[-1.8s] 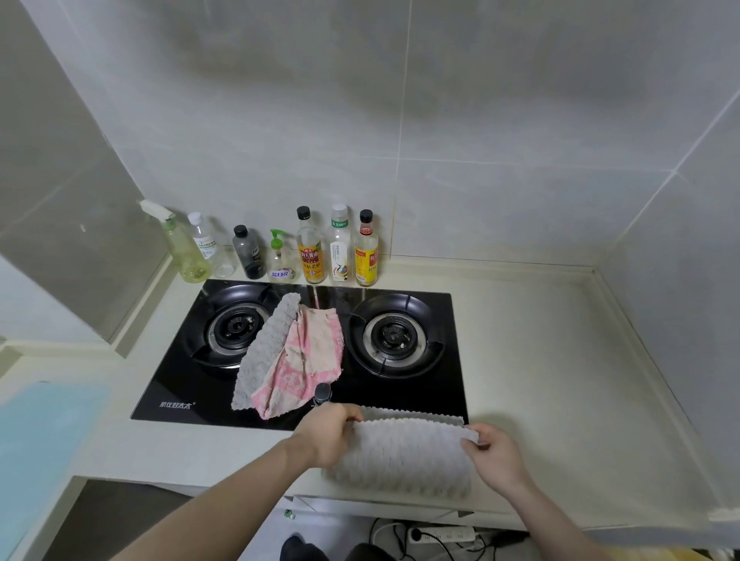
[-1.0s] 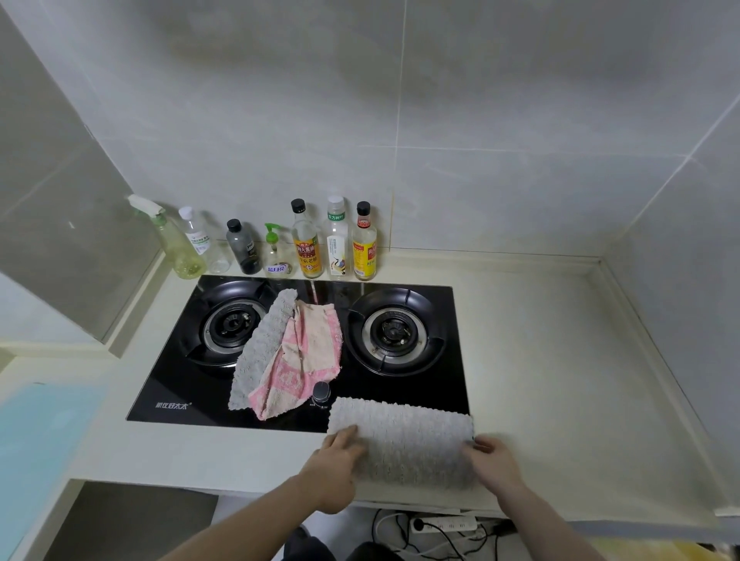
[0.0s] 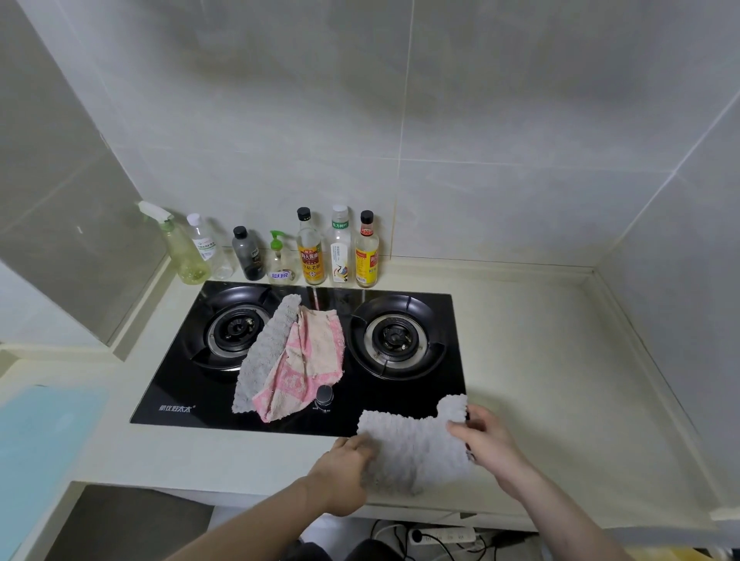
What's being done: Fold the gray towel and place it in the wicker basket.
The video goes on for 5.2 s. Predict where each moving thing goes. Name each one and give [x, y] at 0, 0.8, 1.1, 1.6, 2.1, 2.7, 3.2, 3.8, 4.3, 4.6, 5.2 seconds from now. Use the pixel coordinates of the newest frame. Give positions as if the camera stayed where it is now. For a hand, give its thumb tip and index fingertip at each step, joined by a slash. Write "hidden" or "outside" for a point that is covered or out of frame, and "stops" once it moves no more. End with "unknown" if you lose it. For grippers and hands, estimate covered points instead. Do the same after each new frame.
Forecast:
gray textured towel: [410, 449] [378, 450] [384, 450] [387, 453] [385, 457] [395, 434] [396, 434] [399, 445] [324, 445] [145, 527] hidden
left hand: [352, 483]/[373, 445] [333, 478]/[347, 450] [349, 477]/[368, 436] [360, 441]/[353, 408] [365, 442]/[362, 399] [369, 422]/[379, 415] [365, 450]/[381, 439] [378, 465]/[384, 452] [297, 459]/[303, 457] outside unknown
right hand: [450, 427]/[454, 416] [368, 459]/[372, 418] [401, 464]/[397, 436] [409, 433]/[427, 416] [405, 445]/[402, 433] [417, 428]/[415, 416] [422, 452]/[414, 442] [419, 452]/[432, 444] [345, 448]/[350, 428] [193, 508]/[200, 475] outside

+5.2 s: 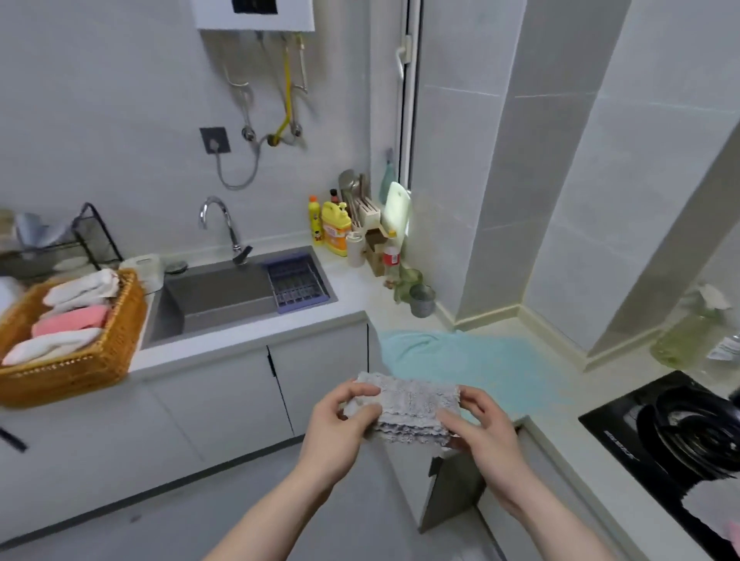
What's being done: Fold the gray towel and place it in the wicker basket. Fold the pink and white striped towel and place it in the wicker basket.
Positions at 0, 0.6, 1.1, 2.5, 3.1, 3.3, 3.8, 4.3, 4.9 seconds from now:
gray textured towel: [407, 407] [173, 372] [102, 315] [26, 316] [38, 325] [20, 313] outside outside hidden
left hand: [379, 407]/[379, 396] [149, 389]/[148, 381] [79, 331]/[77, 325] [21, 329]/[21, 324] [36, 339]/[33, 332] [20, 326]/[29, 320] [3, 320]/[16, 312] [64, 282]/[71, 272] [221, 371]/[229, 361]
right hand: [438, 414]/[446, 394] [216, 369]/[224, 353] [144, 320]/[148, 311] [58, 321]/[66, 312] [72, 330]/[73, 326] [60, 321]/[59, 313] [48, 317]/[48, 311] [97, 307]/[101, 294] [256, 427]/[266, 406]

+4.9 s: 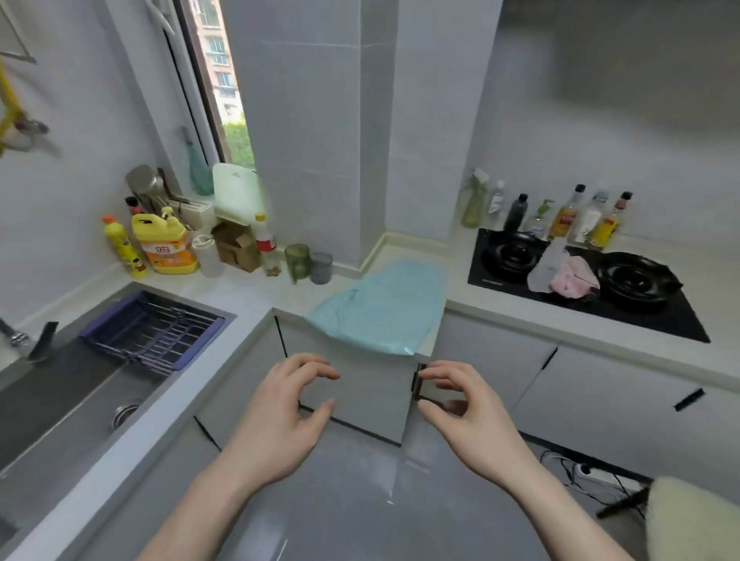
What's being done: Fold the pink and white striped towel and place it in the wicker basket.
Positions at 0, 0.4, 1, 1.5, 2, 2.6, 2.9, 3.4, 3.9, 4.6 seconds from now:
pink and white striped towel: [575, 278] [575, 278] [575, 278] [575, 278] [580, 272] [597, 254] [624, 231] [660, 238] [674, 255] [676, 267]
left hand: [331, 404]/[339, 384] [453, 345]/[465, 331] [516, 295]/[526, 287] [562, 290]/[567, 283] [582, 289]/[576, 289] [604, 232]/[613, 230] [663, 162]/[675, 161] [739, 145]/outside [647, 199]/[653, 198] outside
right hand: [421, 405]/[419, 381] [530, 364]/[533, 344] [577, 308]/[582, 291] [623, 284]/[626, 270] [678, 273]/[679, 258] [695, 262]/[697, 248] [696, 238]/[698, 225] [710, 229]/[690, 228] outside outside

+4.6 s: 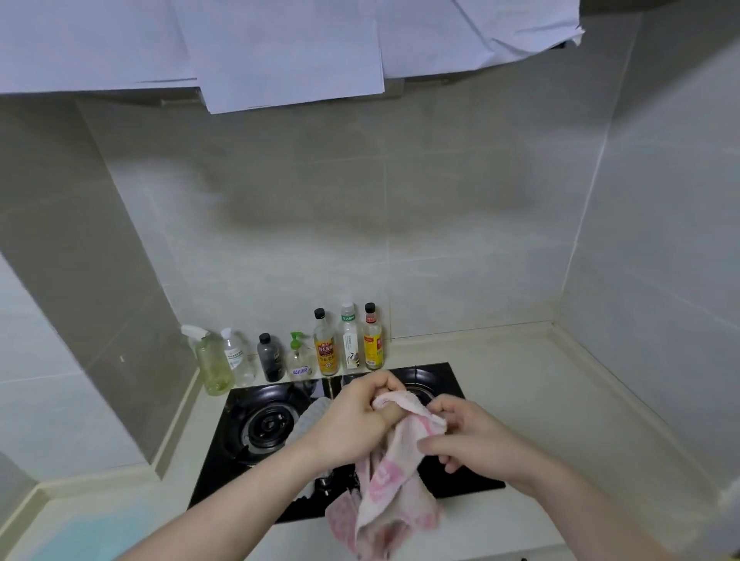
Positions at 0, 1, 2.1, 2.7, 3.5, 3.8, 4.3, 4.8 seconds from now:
pink and white striped towel: [391, 480] [418, 449] [450, 331] outside [426, 520] [425, 519] [434, 531] [438, 538]
left hand: [410, 401]/[408, 401] [297, 274]/[288, 303] [359, 256]/[364, 281] outside [357, 467]/[347, 485] [360, 473]/[359, 486] [367, 498]/[367, 497] [390, 501]/[373, 510]
right hand: [419, 448]/[420, 430] [516, 351]/[525, 376] [590, 249]/[584, 248] outside [493, 470]/[479, 465] [488, 479]/[474, 478] [490, 498]/[481, 492] [493, 503]/[484, 497]

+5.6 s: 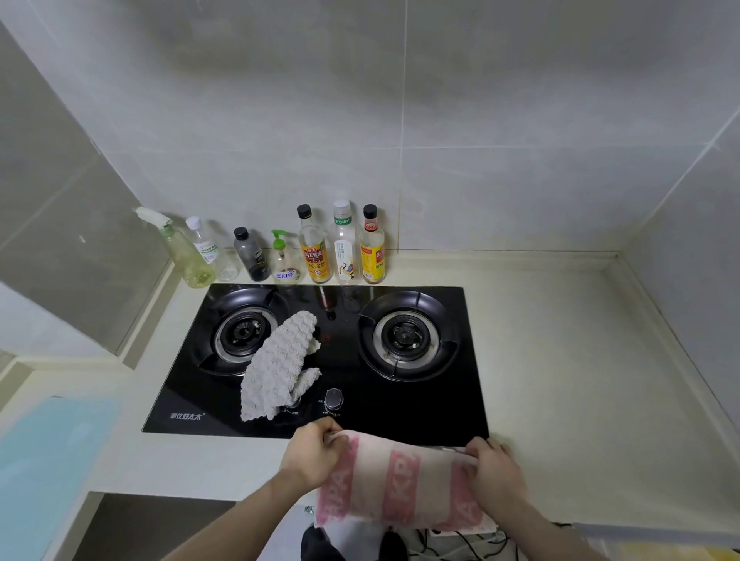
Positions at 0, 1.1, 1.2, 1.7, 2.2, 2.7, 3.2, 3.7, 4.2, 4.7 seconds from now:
pink and white striped towel: [400, 484] [413, 384] [414, 388] [415, 399] [417, 408] [416, 411] [420, 435] [420, 438] [420, 431] [382, 441]
left hand: [341, 437]/[340, 446] [342, 324]/[345, 330] [342, 333]/[350, 339] [347, 409]/[357, 408] [351, 442]/[357, 444] [371, 461]/[383, 428] [369, 467]/[367, 452] [389, 467]/[407, 417] [384, 468]/[405, 422] [338, 449]/[346, 429]
right hand: [472, 462]/[465, 457] [488, 331]/[481, 332] [491, 341]/[482, 342] [499, 406]/[480, 406] [501, 439]/[481, 436] [479, 426]/[488, 423] [478, 447]/[489, 460] [476, 437]/[483, 434] [466, 414]/[459, 398] [373, 428]/[369, 406]

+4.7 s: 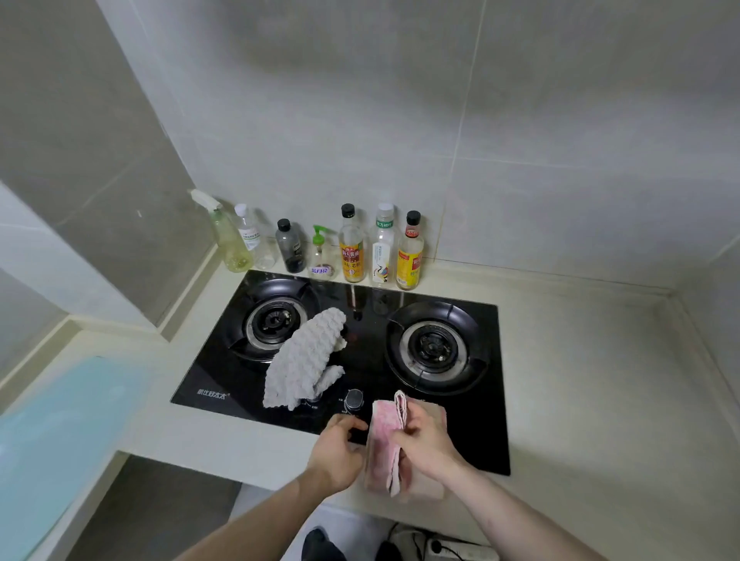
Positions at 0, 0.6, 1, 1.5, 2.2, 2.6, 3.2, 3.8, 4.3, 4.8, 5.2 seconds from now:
pink and white striped towel: [400, 451] [403, 447] [402, 450] [407, 457] [413, 448] [408, 446] [407, 460] [208, 541] outside hidden hidden
left hand: [354, 451]/[364, 433] [391, 450]/[391, 441] [385, 426]/[376, 414] [386, 414]/[395, 412] [385, 443]/[396, 433] [400, 462]/[392, 444] [391, 482]/[388, 459] outside outside unknown
right hand: [392, 436]/[390, 413] [425, 417]/[443, 411] [429, 430]/[431, 428] [439, 439]/[426, 421] [440, 455]/[433, 445] [435, 455]/[431, 458] [429, 484]/[437, 462] [238, 543]/[234, 513] outside outside unknown

